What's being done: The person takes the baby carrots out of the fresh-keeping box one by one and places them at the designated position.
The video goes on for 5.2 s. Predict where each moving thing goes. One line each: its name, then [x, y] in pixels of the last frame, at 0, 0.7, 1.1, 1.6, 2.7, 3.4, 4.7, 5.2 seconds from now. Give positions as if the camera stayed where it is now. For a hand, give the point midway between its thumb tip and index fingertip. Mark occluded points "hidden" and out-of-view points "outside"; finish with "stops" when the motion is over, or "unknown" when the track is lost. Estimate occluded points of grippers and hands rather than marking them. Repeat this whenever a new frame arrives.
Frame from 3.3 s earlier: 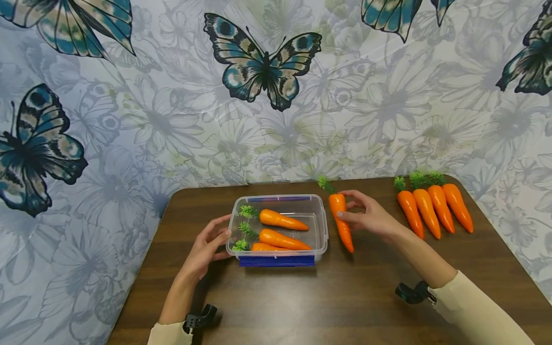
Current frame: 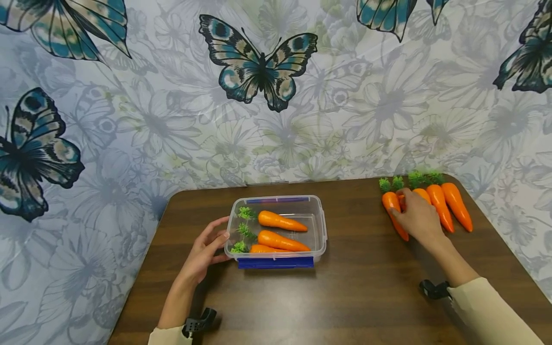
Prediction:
right hand: [386, 202] [373, 199] [349, 202] [323, 203] [273, 217] [259, 221] [261, 220] [262, 212]

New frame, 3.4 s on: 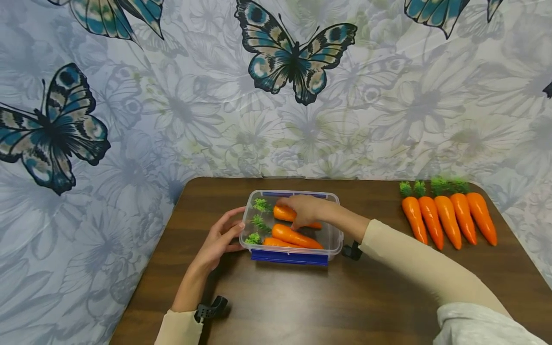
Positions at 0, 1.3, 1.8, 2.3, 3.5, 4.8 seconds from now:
orange toy carrot with green top: [292, 216] [295, 218] [298, 215] [306, 208] [355, 205] [398, 224]
right hand: [276, 216] [278, 215] [281, 207] [292, 196] [342, 189] [381, 210]

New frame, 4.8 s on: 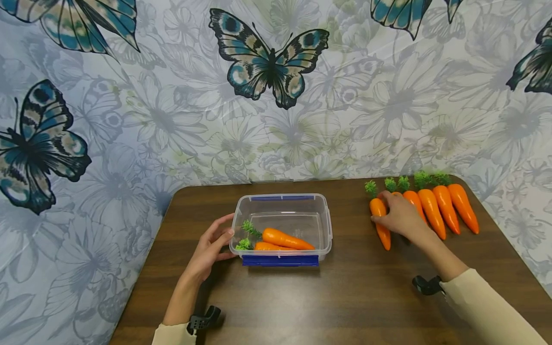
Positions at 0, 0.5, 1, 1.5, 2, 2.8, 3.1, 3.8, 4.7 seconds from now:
orange toy carrot with green top: [380, 220] [381, 218] [380, 216] [382, 216] [368, 216] stops
right hand: [367, 208] [372, 202] [373, 201] [373, 200] [370, 199] [326, 205] [308, 212] [276, 231] [267, 235]

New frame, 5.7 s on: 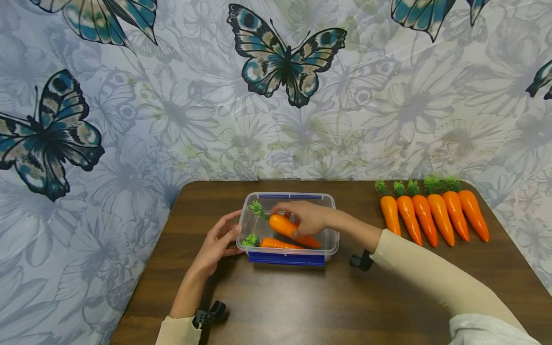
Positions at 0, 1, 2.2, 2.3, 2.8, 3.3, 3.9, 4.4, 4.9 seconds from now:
orange toy carrot with green top: [293, 231] [305, 213] [356, 216] [359, 218] [370, 220] [372, 223] [377, 219] [377, 219] [374, 214]
right hand: [274, 225] [292, 201] [346, 201] [349, 204] [359, 206] [360, 209] [369, 208] [369, 208] [364, 207]

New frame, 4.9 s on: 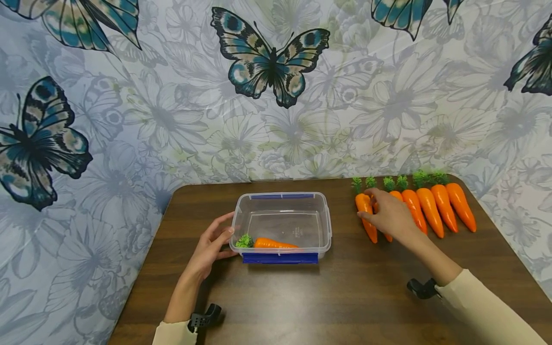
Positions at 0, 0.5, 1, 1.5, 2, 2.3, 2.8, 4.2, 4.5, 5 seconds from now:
orange toy carrot with green top: [275, 244] [275, 244] [275, 244] [275, 244] [275, 244] [275, 244] [272, 245] [307, 204] [324, 202] [344, 209]
right hand: [355, 203] [320, 205] [293, 218] [272, 231] [264, 239] [261, 240] [258, 242] [295, 191] [313, 189] [334, 195]

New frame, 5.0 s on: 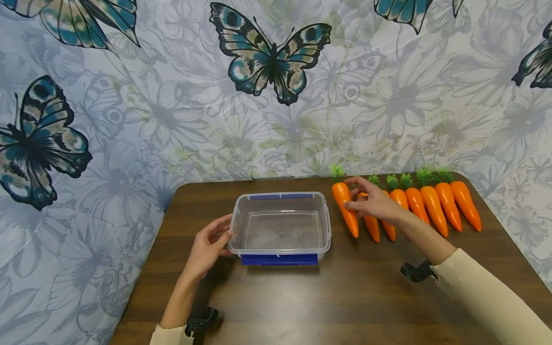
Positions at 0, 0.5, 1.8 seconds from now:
orange toy carrot with green top: [346, 208] [355, 213] [352, 221]
right hand: [335, 193] [343, 199] [338, 205]

